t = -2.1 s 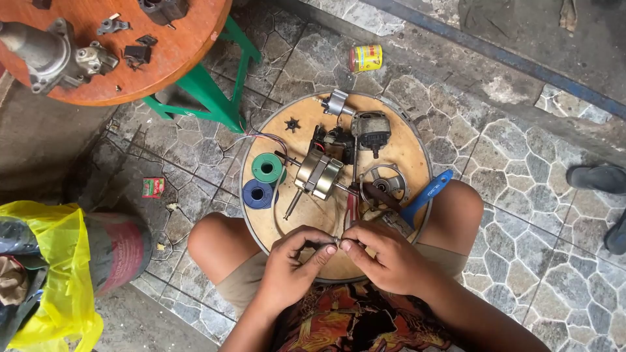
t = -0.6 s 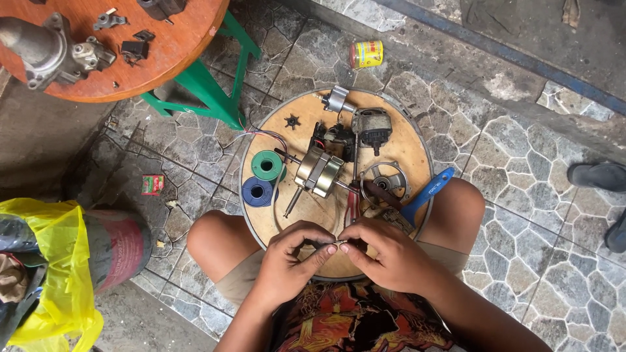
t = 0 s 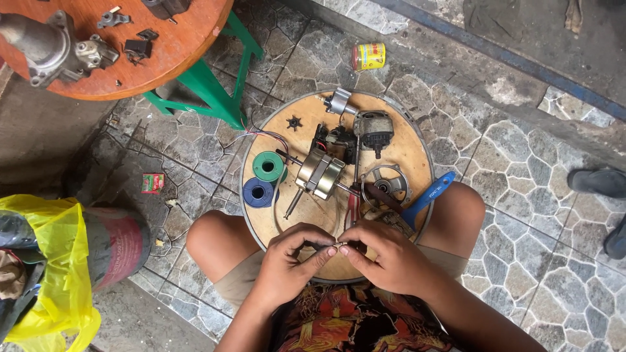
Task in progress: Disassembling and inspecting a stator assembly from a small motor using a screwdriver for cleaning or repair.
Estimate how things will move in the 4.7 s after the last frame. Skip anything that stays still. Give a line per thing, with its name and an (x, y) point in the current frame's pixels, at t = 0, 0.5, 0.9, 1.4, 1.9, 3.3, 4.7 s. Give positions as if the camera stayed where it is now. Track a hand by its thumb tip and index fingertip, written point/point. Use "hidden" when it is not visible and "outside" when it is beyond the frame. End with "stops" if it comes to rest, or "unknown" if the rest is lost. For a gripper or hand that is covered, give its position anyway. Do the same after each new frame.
small dark metal part: (335, 243) (333, 248) (336, 245) (331, 242) (328, 244) (327, 252) (319, 247)
left hand: (333, 254)/(332, 244) (333, 257)/(331, 249) (334, 254)/(331, 245) (330, 251)/(330, 240) (327, 253)/(325, 243) (329, 261)/(327, 252) (320, 256)/(321, 244)
right hand: (342, 253)/(342, 246) (339, 255)/(340, 252) (341, 253)/(338, 245) (336, 247)/(339, 247) (335, 249)/(335, 248) (332, 253)/(342, 260) (326, 252)/(327, 250)

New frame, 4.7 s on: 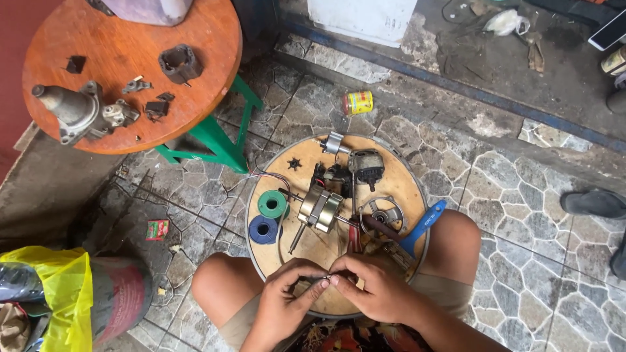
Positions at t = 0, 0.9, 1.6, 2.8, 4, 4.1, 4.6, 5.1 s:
red-handled screwdriver: (354, 221) (354, 221) (354, 221) (368, 243) (374, 253) (373, 251) (372, 256) (373, 259)
small dark metal part: (326, 278) (333, 279) (321, 267) (289, 257) hidden hidden hidden hidden
left hand: (327, 286)/(327, 275) (331, 287)/(329, 280) (332, 275)/(330, 260) (304, 257)/(298, 243) (314, 231)/(306, 217) (316, 233)/(306, 217) (314, 232)/(307, 219) (309, 233)/(308, 218)
right hand: (332, 282)/(333, 280) (339, 287)/(336, 278) (368, 217)/(371, 211) (366, 272)/(364, 263) (391, 264)/(383, 252) (391, 264)/(383, 250) (385, 257)/(381, 272) (375, 271)/(381, 254)

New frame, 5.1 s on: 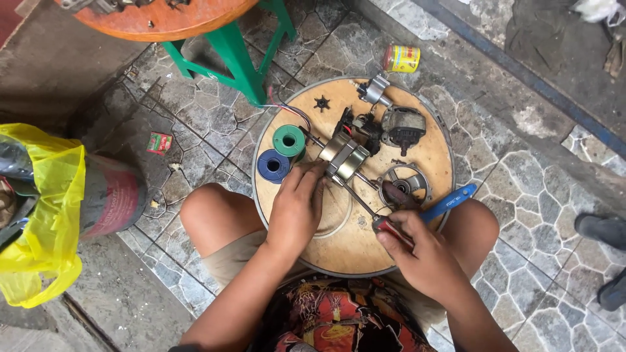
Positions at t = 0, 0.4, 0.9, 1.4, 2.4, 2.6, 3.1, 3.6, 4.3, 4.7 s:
red-handled screwdriver: (381, 224) (385, 219) (384, 218) (374, 221) (373, 222) (368, 224) (369, 224) (381, 219) (404, 208) (384, 216)
left hand: (324, 181)/(325, 164) (314, 169)/(322, 163) (313, 163)/(317, 158) (319, 166)/(318, 160) (313, 164)/(313, 161) (314, 163)/(315, 160) (314, 162)/(317, 160) (317, 167)/(321, 162) (315, 175)/(316, 168) (320, 173)/(318, 167)
right hand: (382, 236)/(391, 222) (379, 233)/(393, 207) (378, 231)/(382, 211) (378, 226)/(367, 215) (369, 227)/(362, 202) (365, 214)/(354, 210) (359, 199)/(350, 214) (360, 196)/(355, 201) (408, 178)/(379, 179) (377, 208)/(370, 219)

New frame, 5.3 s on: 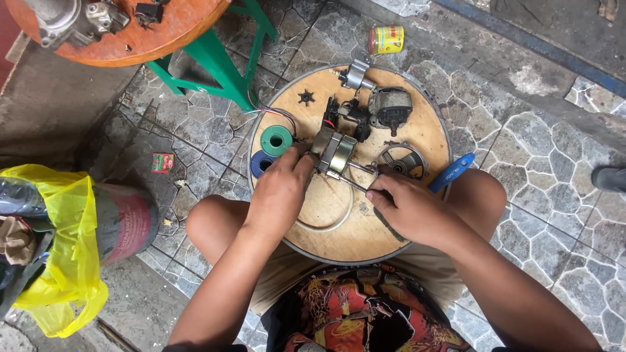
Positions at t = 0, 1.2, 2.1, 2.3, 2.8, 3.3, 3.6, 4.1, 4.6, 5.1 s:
left hand: (312, 169)/(312, 165) (312, 171)/(311, 166) (310, 169)/(309, 168) (310, 170)/(309, 169) (308, 171)/(309, 168) (308, 170)/(309, 167) (308, 171)/(309, 168) (309, 169)/(309, 164) (321, 197)/(322, 194) (332, 202)/(328, 200)
right hand: (373, 193)/(372, 198) (360, 188)/(366, 182) (357, 185)/(363, 179) (352, 184)/(359, 185) (350, 187)/(354, 182) (345, 186)/(350, 179) (344, 186)/(347, 184) (348, 187)/(351, 181) (347, 196)/(344, 179) (348, 194)/(335, 175)

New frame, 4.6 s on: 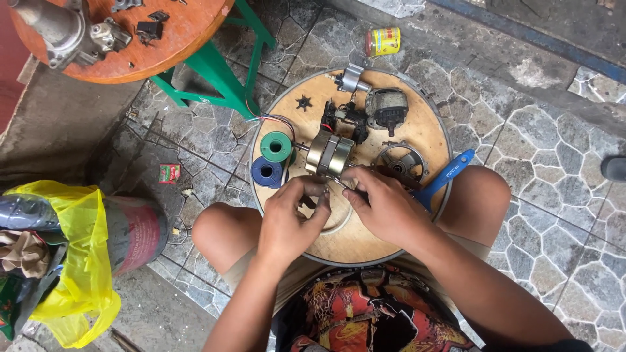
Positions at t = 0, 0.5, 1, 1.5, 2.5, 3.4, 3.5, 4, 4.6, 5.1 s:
red-handled screwdriver: (377, 206) (374, 207) (376, 208) (381, 212) (378, 186) (358, 175) stops
small dark metal part: hidden (334, 202) (337, 194) (338, 202) (333, 211) (342, 210) (337, 207) (340, 213) (345, 207) (347, 208)
left hand: (322, 198)/(322, 196) (333, 204)/(329, 202) (332, 195)/(329, 195) (327, 201)/(328, 203) (331, 215)/(323, 218) (341, 215)/(334, 214) (332, 215)/(323, 213) (340, 214)/(330, 206) (343, 211)/(339, 205) (342, 214)/(339, 206)
right hand: (348, 197)/(343, 180) (348, 195)/(335, 177) (352, 202)/(338, 184) (352, 220)/(340, 195) (384, 169)/(397, 136) (355, 212)/(344, 201) (360, 208)/(351, 196) (356, 208)/(348, 202) stops

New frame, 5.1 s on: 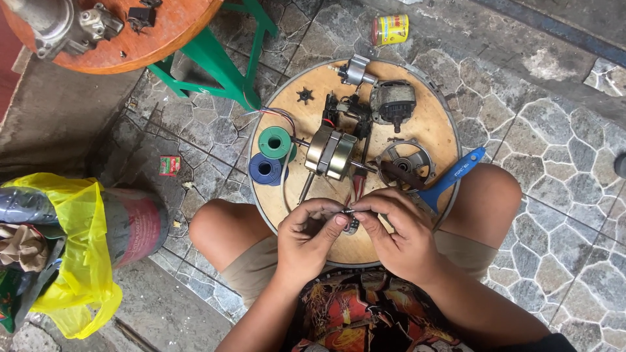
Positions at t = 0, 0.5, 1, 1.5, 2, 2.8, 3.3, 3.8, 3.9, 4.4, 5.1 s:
small dark metal part: (347, 211) (350, 219) (342, 214) (343, 218) (344, 216) (343, 223) (344, 226) (345, 228) (341, 230) (344, 230) (336, 225)
left hand: (342, 217)/(339, 207) (348, 225)/(340, 212) (336, 223)/(329, 213) (338, 225)/(329, 216) (338, 224)/(329, 215) (341, 229)/(324, 202) (342, 233)/(327, 206) (340, 233)/(329, 209) (344, 243)/(342, 221) (344, 237)/(344, 226) (339, 235)/(337, 215)
right hand: (360, 209)/(353, 205) (365, 207)/(361, 232) (357, 215)/(349, 215) (356, 217)/(348, 216) (356, 219)/(349, 218) (352, 225)/(344, 219) (351, 229)/(346, 227) (354, 230)/(350, 226) (350, 237)/(349, 230) (351, 237)/(349, 229) (358, 218)/(358, 217)

